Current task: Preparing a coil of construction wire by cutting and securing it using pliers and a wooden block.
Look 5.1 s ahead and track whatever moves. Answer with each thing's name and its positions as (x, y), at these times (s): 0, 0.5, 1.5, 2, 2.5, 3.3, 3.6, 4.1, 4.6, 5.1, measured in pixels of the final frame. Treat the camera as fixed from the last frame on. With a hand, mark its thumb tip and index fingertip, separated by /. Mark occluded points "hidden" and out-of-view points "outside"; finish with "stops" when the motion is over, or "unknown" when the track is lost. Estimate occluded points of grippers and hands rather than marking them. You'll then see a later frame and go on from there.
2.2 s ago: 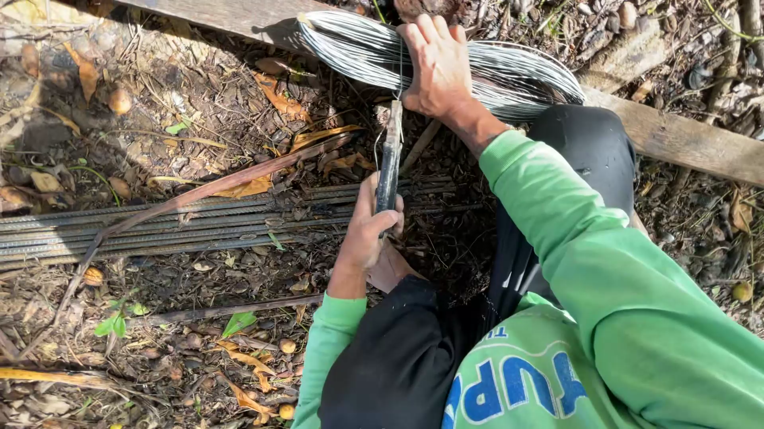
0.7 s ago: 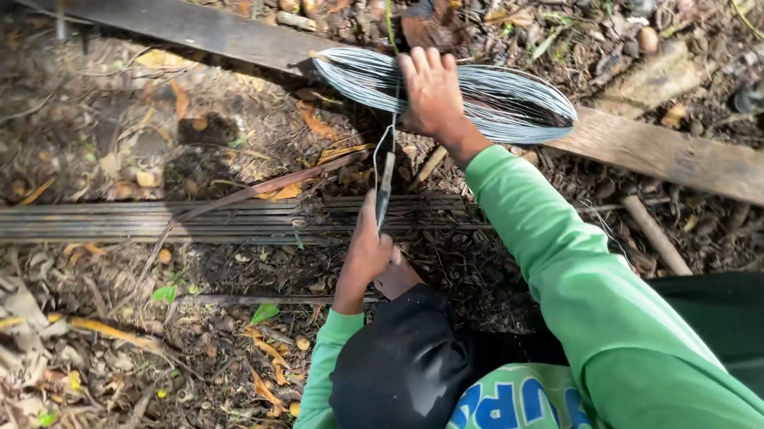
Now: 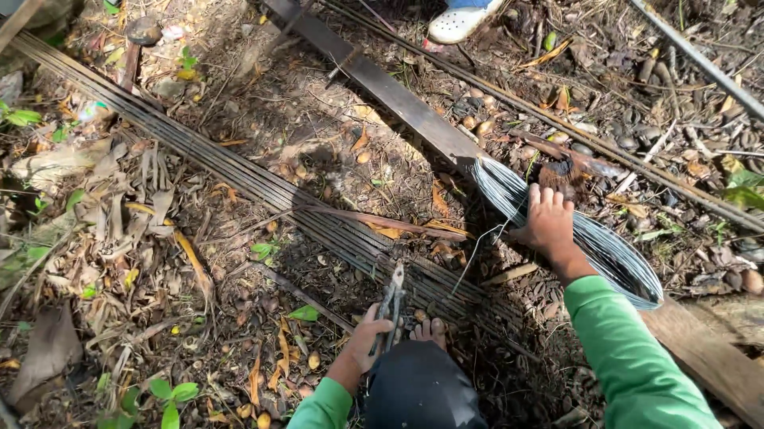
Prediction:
metal pliers with dark handles: (392, 304) (473, 268) (591, 270) (601, 280) (584, 287) (610, 328) (611, 316) (572, 274) (552, 287) (556, 303)
claw hammer with wooden handle: outside outside outside outside (691, 353) (641, 339) (625, 344) (729, 393) outside outside
left hand: (391, 323)/(392, 303) (469, 296)/(467, 289) (570, 295)/(562, 285) (569, 312)/(599, 295) (548, 318)/(567, 309) (586, 358)/(597, 331) (572, 344)/(594, 327) (537, 306)/(542, 296) (530, 309)/(540, 301) (530, 330)/(547, 320)
right hand: (511, 231)/(537, 182) (630, 295)/(638, 252) outside/(641, 417) outside (668, 352)/(682, 328) (636, 340)/(617, 327) (609, 345)/(620, 349) outside outside (585, 341)/(603, 322)

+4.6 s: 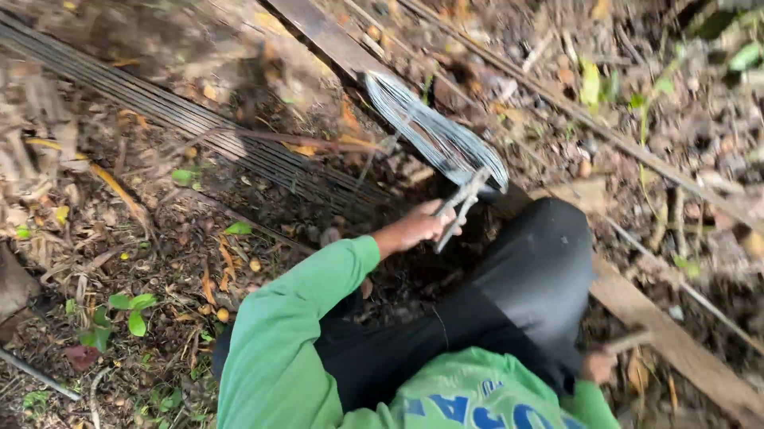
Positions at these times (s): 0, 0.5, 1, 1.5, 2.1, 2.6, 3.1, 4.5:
metal pliers with dark handles: (461, 203) (465, 217) (467, 227) (469, 231) (483, 236) (483, 223) (464, 213) (484, 229)
claw hammer with wooden handle: (623, 344) (608, 350) (608, 350) (608, 350) (608, 350) (608, 350) (608, 350) (480, 193)
left hand: (442, 226)/(452, 217) (443, 245)/(458, 233) (436, 247)/(458, 235) (432, 246)/(444, 233) (467, 253)/(476, 255) (474, 282)/(461, 220) (457, 248)/(447, 200) (504, 247)/(467, 229)
right hand: (604, 327)/(607, 337) (485, 250)/(501, 231) (464, 223)/(461, 232) (465, 221)/(465, 232) (478, 224)/(471, 222) (463, 220)/(459, 218) (609, 365)/(636, 370) (514, 193)/(493, 183)

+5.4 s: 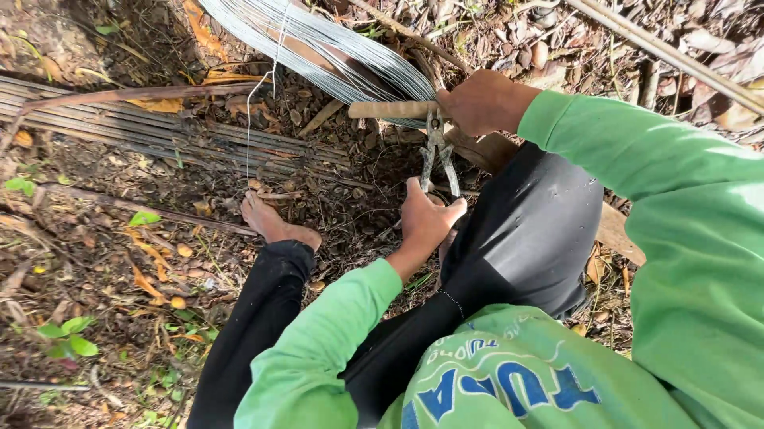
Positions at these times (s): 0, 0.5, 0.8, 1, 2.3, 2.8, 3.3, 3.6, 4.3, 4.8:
metal pliers with dark handles: (437, 157) (437, 162) (441, 162) (440, 167) (441, 156) (410, 164) (443, 159) (452, 159) (446, 162) (435, 190)
claw hammer with wooden handle: (415, 110) (413, 115) (414, 113) (411, 119) (413, 99) (415, 129) (410, 132) (412, 139) (410, 130) (403, 158)
left hand: (464, 202)/(429, 189) (455, 200)/(451, 183) (441, 182)/(447, 193) (443, 195)/(468, 191) (430, 184)/(467, 183) (389, 195)/(408, 181) (443, 200)/(472, 184) (462, 201)/(485, 174) (451, 197)/(483, 184) (445, 235)/(469, 211)
right hand: (459, 111)/(451, 96) (453, 132)/(455, 112) (462, 125)/(459, 112) (457, 126)/(454, 114) (461, 120)/(463, 107) (455, 120)/(441, 119) (441, 113)/(445, 99) (455, 122)/(460, 107) (449, 106)/(459, 99) (475, 91)/(464, 92)

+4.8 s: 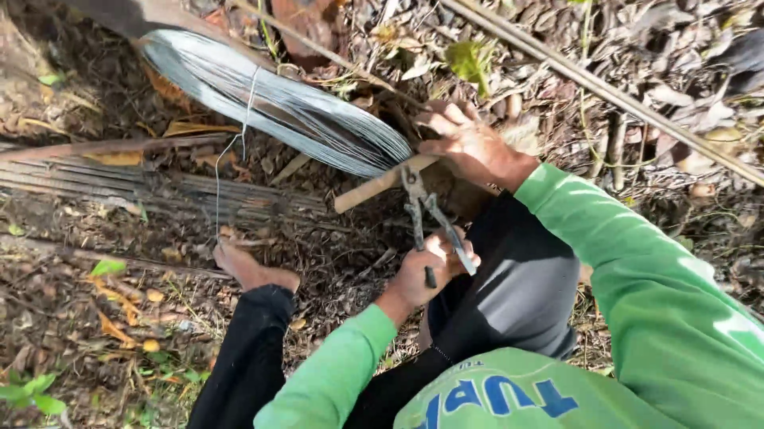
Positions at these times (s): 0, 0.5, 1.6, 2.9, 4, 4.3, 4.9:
metal pliers with dark handles: (426, 214) (437, 197) (438, 196) (387, 125) (373, 122) (373, 134) (384, 155)
claw hammer with wooden handle: (392, 179) (397, 180) (392, 168) (354, 95) (353, 53) (347, 88) (347, 119)
left hand: (436, 261)/(460, 237) (450, 233)/(472, 208) (449, 233)/(474, 220) (392, 144)/(372, 141) (368, 173)/(329, 127) (381, 170)/(329, 133) (399, 191)/(354, 164)
right hand: (464, 117)/(453, 117) (474, 109)/(450, 113) (454, 155)/(436, 142) (391, 109)/(395, 86) (408, 101)/(405, 77) (406, 117)/(400, 95) (414, 145)/(397, 113)

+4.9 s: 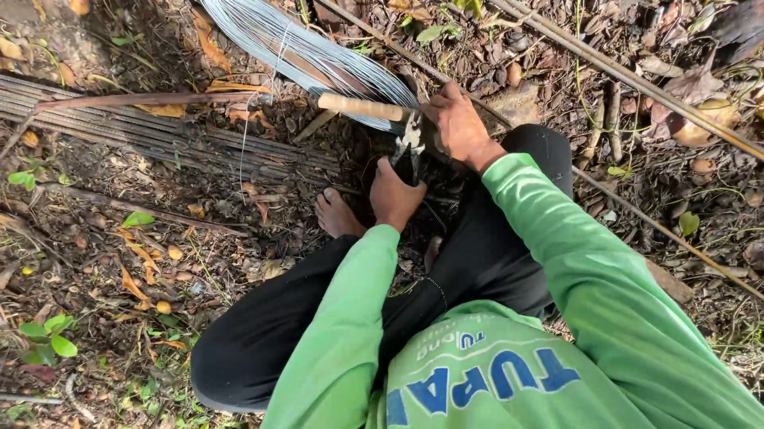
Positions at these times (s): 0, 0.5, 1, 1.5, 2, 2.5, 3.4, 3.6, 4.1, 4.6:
metal pliers with dark handles: (409, 143) (415, 138) (410, 147) (408, 136) (409, 139) (413, 152) (398, 158) (401, 160) (403, 164) (398, 159)
claw hammer with wooden handle: (376, 110) (395, 112) (405, 124) (397, 154) (402, 156) (404, 155) (421, 169) (420, 172) (419, 171) (429, 163)
left hand: (424, 178)/(382, 153) (417, 193)/(380, 155) (414, 192)/(373, 142) (381, 179)/(376, 115) (362, 160)/(375, 117) (371, 189)/(374, 142) (354, 160)/(376, 126) (351, 163)/(368, 137) (367, 185)/(372, 150) (360, 181)/(363, 148)
right hand: (439, 132)/(422, 103) (442, 116)/(444, 109) (424, 93)/(420, 86) (431, 84)/(423, 84) (457, 96)/(449, 95) (407, 166)/(398, 157) (412, 183)/(412, 186) (413, 186)/(412, 193) (416, 183)/(422, 184) (436, 180)/(457, 160)

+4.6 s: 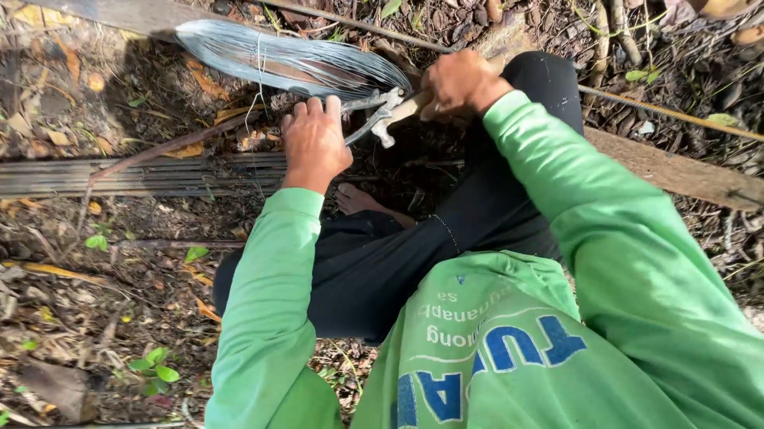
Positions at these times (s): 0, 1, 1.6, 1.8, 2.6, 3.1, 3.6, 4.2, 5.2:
metal pliers with dark handles: (370, 112) (369, 109) (372, 112) (371, 114) (373, 114) (375, 112) (376, 127) (375, 125) (362, 115)
claw hammer with wooden handle: (408, 110) (373, 119) (396, 107) (397, 113) (390, 117) (389, 118) (387, 122) (389, 128) (378, 104)
left hand: (338, 146)/(330, 111) (333, 140)/(332, 98) (337, 149)/(327, 120) (329, 156)/(325, 101) (339, 133)/(346, 92) (337, 127)/(344, 98) (352, 148)/(344, 113) (364, 143)/(341, 119) (346, 166)/(325, 102)
right hand: (420, 125)/(437, 99) (364, 137)/(368, 138) (399, 116)/(395, 132) (411, 117)/(399, 131) (388, 134)/(386, 138) (386, 134)/(384, 144) (387, 135)/(382, 144) (381, 138)/(383, 146) (387, 114)/(385, 139)

